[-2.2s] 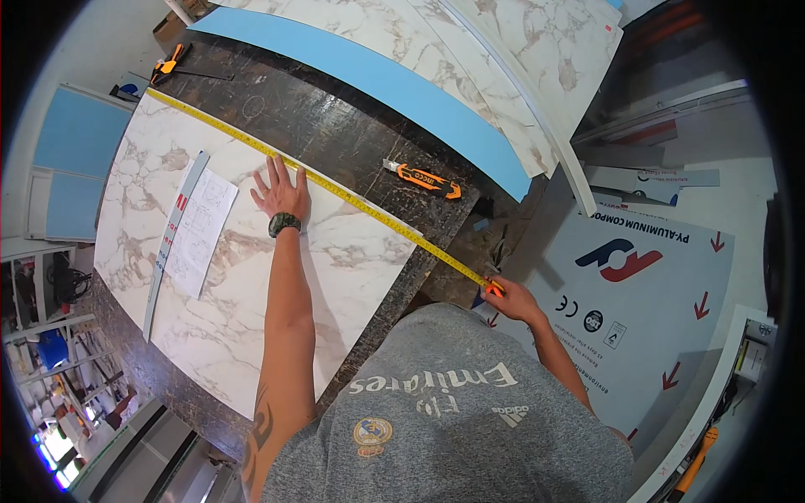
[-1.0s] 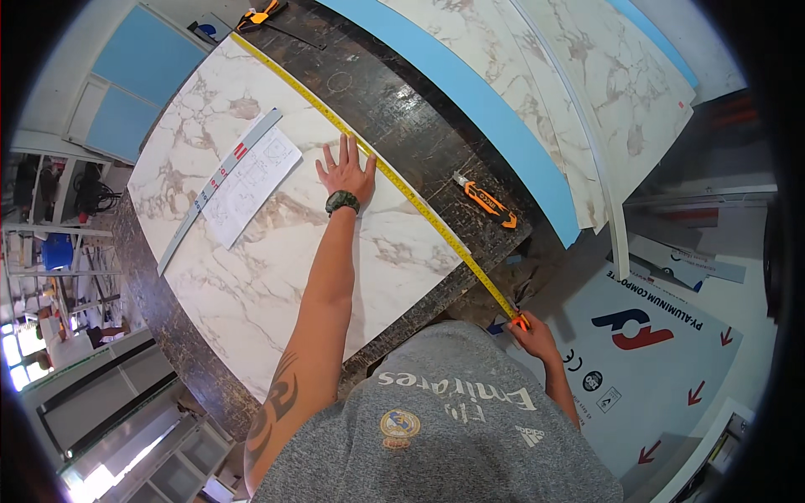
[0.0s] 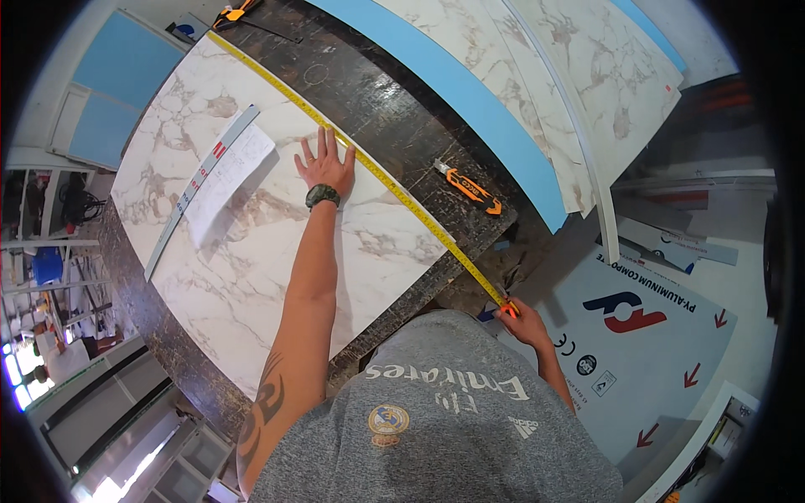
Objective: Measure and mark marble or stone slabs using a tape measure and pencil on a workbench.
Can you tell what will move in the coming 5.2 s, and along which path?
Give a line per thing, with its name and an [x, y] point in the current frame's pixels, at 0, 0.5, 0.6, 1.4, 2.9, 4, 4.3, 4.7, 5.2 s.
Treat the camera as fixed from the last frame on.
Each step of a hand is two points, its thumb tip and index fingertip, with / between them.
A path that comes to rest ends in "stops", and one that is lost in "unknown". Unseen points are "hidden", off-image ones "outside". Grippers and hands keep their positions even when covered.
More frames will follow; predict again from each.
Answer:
right hand: [500, 316]/[505, 304] [502, 316]/[506, 306] [502, 317]/[506, 306] [505, 310]/[504, 305] [480, 308]/[478, 303] [518, 252]/[514, 253] [519, 257]/[514, 259] [517, 252]/[512, 254] [522, 261]/[513, 268]

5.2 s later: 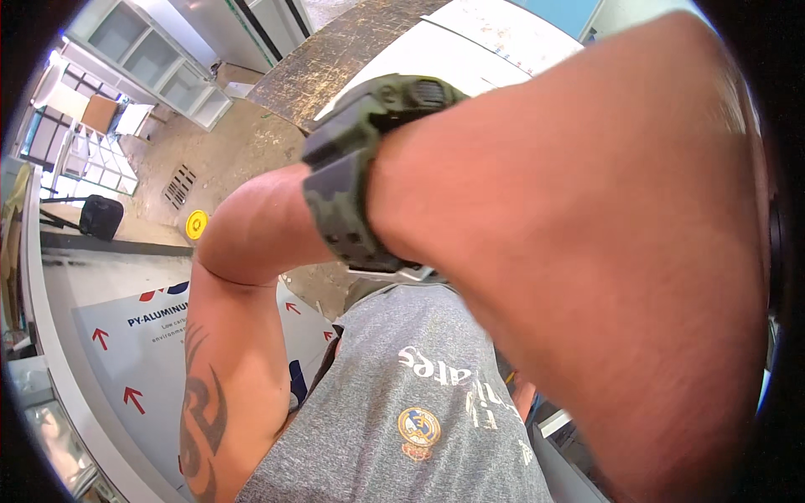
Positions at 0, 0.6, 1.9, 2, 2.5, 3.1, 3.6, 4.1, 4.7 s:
orange tape measure with yellow blade: hidden hidden [521, 342] [522, 339] [532, 336] [507, 348] [503, 350] [497, 335] [477, 307]
left hand: [584, 228]/[584, 189] [579, 205]/[588, 154] [343, 277]/[341, 285] [342, 268]/[347, 277] [303, 224]/[308, 232] [443, 112]/[445, 119] [386, 126]/[390, 130] [366, 157]/[371, 159] [399, 211]/[404, 214]
right hand: [537, 335]/[528, 331] [534, 335]/[527, 333] [532, 332]/[527, 330] [534, 328]/[529, 325] [544, 323]/[539, 320] [504, 348]/[503, 342] [494, 355]/[494, 347] [486, 339]/[488, 327] [467, 314]/[470, 298]

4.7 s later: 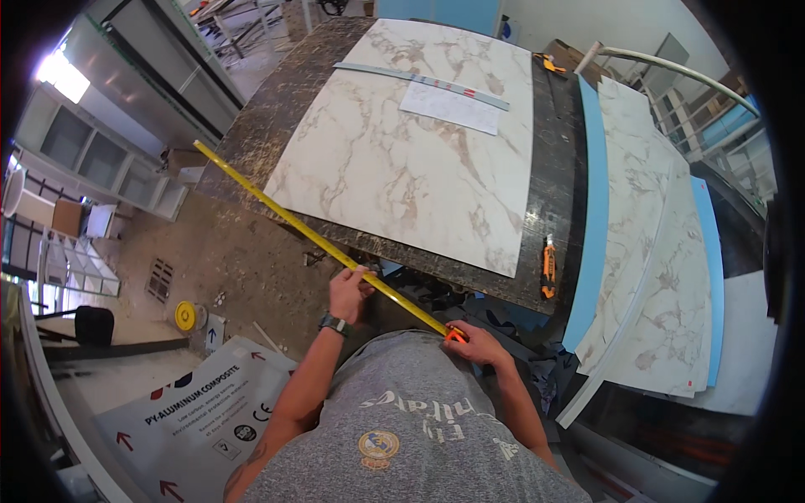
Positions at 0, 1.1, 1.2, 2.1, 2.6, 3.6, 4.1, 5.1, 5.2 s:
orange tape measure with yellow blade: [457, 336] [464, 343] [468, 346] [462, 323] [434, 285] [483, 264] [492, 258] [510, 261] [517, 264]
left hand: [358, 268]/[364, 269] [354, 274]/[356, 275] [343, 269]/[345, 269] [261, 212]/[254, 211] [234, 200]/[225, 198] [260, 201]/[258, 200] [269, 205]/[266, 204] stops
right hand: [448, 345]/[449, 327] [456, 351]/[458, 339] [459, 353]/[461, 341] [455, 332]/[460, 321] [432, 301]/[440, 291] [492, 284]/[497, 276] [501, 278]/[504, 272] [512, 275]/[527, 274] [522, 279]/[537, 278]

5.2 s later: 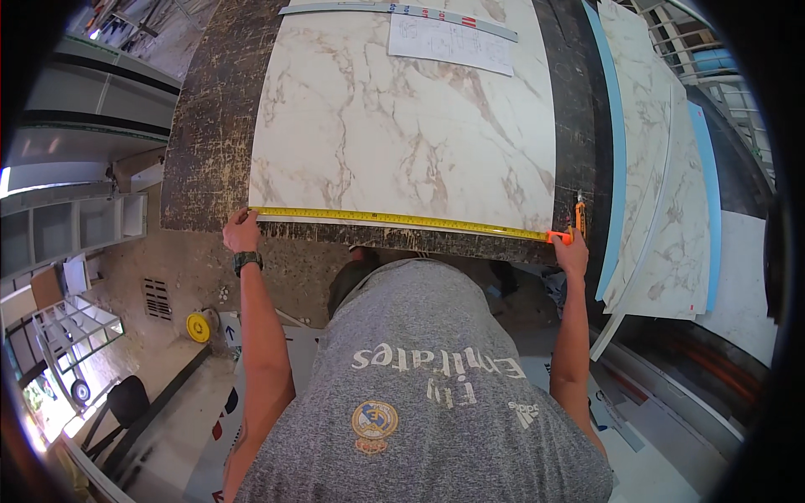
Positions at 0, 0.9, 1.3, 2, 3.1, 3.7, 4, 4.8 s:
right hand: [555, 237]/[567, 232] [560, 234]/[573, 230] [563, 233]/[575, 225] [561, 235]/[572, 223] [559, 228]/[571, 223] [560, 230]/[573, 223] [560, 229]/[575, 219] [567, 229]/[584, 224]

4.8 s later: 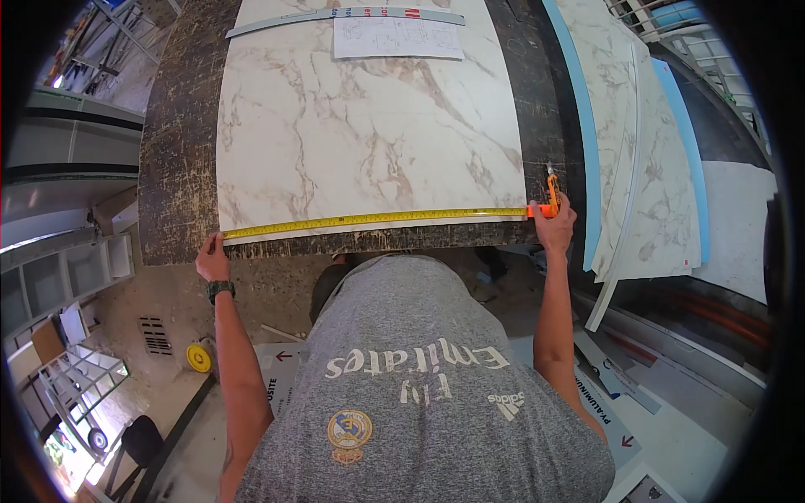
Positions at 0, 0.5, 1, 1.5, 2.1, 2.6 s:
yellow pencil: hidden [495, 209] [448, 221] [414, 225] [428, 223] [418, 228]
right hand: [542, 204]/[559, 196] [500, 187]/[464, 205] [411, 209]/[405, 215] [377, 219]/[374, 218] [390, 220]/[392, 219] [382, 226]/[385, 226]

